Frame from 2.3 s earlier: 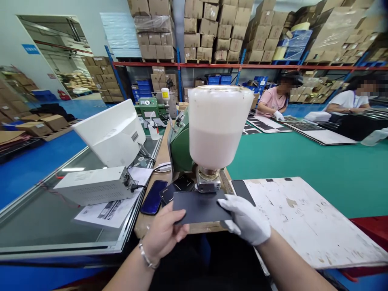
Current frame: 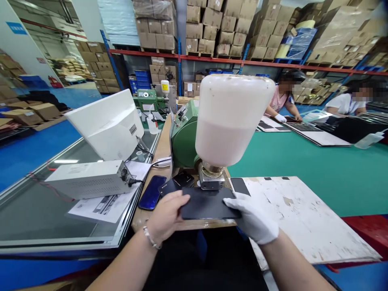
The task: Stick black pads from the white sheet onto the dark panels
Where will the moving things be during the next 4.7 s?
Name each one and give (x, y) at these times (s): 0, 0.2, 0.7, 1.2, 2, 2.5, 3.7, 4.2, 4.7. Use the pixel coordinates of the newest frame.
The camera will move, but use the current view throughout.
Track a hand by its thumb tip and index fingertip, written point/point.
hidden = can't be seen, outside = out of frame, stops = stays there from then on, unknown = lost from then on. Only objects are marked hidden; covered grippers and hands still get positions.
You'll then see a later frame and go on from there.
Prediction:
dark rectangular panel: (209, 205) (168, 210) (197, 259) (216, 236) (265, 193) hidden (261, 190) stops
dark rectangular panel: hidden hidden hidden hidden hidden hidden (201, 242) (245, 205) (168, 213)
dark rectangular panel: hidden hidden hidden hidden hidden hidden hidden (199, 252) (134, 272)
left hand: (191, 196)/(194, 200) (150, 204)/(154, 206) (202, 226)/(193, 239) (185, 198)/(202, 204) (183, 205)/(195, 208) (187, 192)/(187, 191) (193, 271)/(197, 219) (225, 215)/(229, 205) (151, 222)/(157, 224)
right hand: (224, 199)/(218, 198) (189, 204)/(181, 202) (207, 252)/(208, 241) (209, 215)/(204, 210) (257, 191)/(255, 185) unknown

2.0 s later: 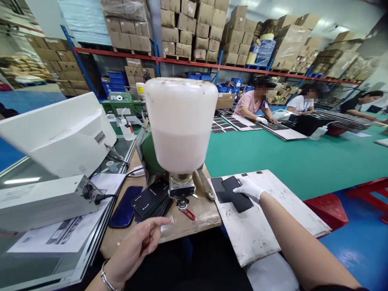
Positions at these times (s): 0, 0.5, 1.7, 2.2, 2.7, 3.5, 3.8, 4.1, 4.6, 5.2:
dark rectangular panel: hidden hidden (173, 260) (215, 212) (130, 236) (196, 244) (138, 268) (171, 261) (213, 211) (122, 247)
dark rectangular panel: hidden hidden hidden (167, 275) outside outside outside outside (165, 255) outside
left hand: (152, 222)/(168, 222) (159, 204)/(161, 203) outside/(170, 234) (195, 226)/(202, 212) (109, 252)/(120, 250) unknown

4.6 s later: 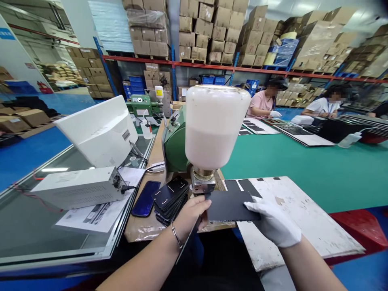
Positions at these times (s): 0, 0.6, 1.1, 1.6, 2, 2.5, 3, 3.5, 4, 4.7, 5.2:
dark rectangular panel: (233, 206) (156, 226) (216, 243) (189, 234) (198, 236) (272, 187) (267, 190) stops
dark rectangular panel: (189, 240) outside (158, 241) (120, 258) (134, 260) (169, 251) (193, 244) (203, 223) (228, 211) (166, 212) (208, 241)
left hand: (211, 201)/(212, 210) (128, 227)/(138, 230) (194, 207)/(205, 212) (155, 204)/(180, 197) (154, 219)/(175, 212) (193, 223)/(205, 224) (207, 217)/(212, 226) (182, 200)/(184, 208) (211, 217)/(214, 223) (147, 218)/(144, 241) (198, 224)/(199, 215)
right hand: (245, 204)/(243, 204) (173, 217)/(168, 214) (210, 234)/(204, 224) (185, 217)/(179, 208) (200, 234)/(192, 222) (267, 174)/(268, 174) (231, 199)/(230, 200) (213, 236)/(204, 229) (250, 202)/(243, 196) (192, 209)/(187, 221) (235, 215)/(219, 222)

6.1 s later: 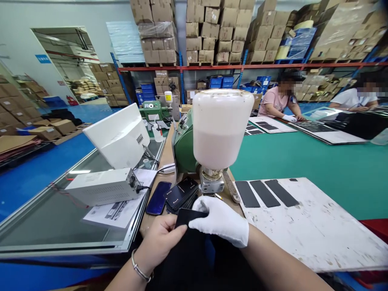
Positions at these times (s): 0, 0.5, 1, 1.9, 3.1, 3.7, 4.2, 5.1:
dark rectangular panel: (187, 238) (237, 208) (185, 205) (235, 226) (268, 229) (265, 234) stops
dark rectangular panel: hidden hidden hidden hidden hidden hidden (197, 239) (229, 206)
left hand: (187, 227)/(187, 230) (221, 208)/(222, 210) (171, 203)/(168, 212) (209, 199)/(222, 198) (191, 202)/(196, 203) (185, 193)/(180, 190) (187, 259)/(193, 222) (196, 212)/(206, 205)
right hand: (190, 225)/(195, 217) (253, 207)/(251, 208) (206, 202)/(204, 206) (233, 212)/(228, 208) (265, 216)/(269, 203) (226, 236)/(223, 228) (210, 223)/(196, 229) (238, 212)/(234, 214)

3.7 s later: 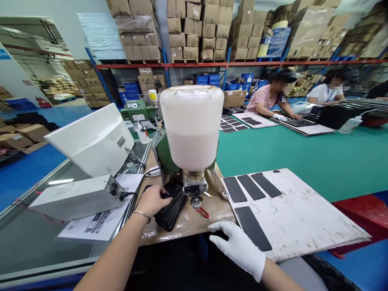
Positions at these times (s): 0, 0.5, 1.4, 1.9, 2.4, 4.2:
dark rectangular panel: hidden (183, 245) (216, 206) (161, 226) (222, 230) (149, 227)
dark rectangular panel: hidden hidden (157, 264) (134, 290) (194, 238) hidden
left hand: (172, 197)/(166, 194) (173, 269)/(179, 227) (178, 218)/(191, 208) (153, 238)/(150, 271) (213, 213)/(218, 209) unknown
right hand: (213, 237)/(211, 229) (195, 228)/(182, 235) (222, 212)/(219, 214) (177, 228)/(164, 222) unknown

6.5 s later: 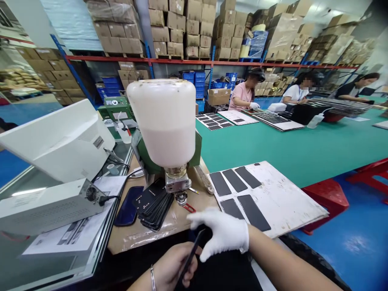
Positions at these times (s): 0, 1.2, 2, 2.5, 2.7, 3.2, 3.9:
dark rectangular panel: (190, 259) (126, 228) (201, 225) (140, 262) (156, 251) (211, 202) (131, 236)
left hand: (195, 246)/(200, 253) (105, 239)/(96, 281) (191, 200)/(194, 199) (140, 233)/(145, 227) (159, 237)/(163, 241) (192, 199)/(192, 208) unknown
right hand: (207, 254)/(195, 217) (150, 208)/(149, 228) (205, 201)/(193, 197) (141, 232)/(146, 228) (161, 237)/(164, 226) (223, 195)/(218, 194) (152, 225)/(150, 221)

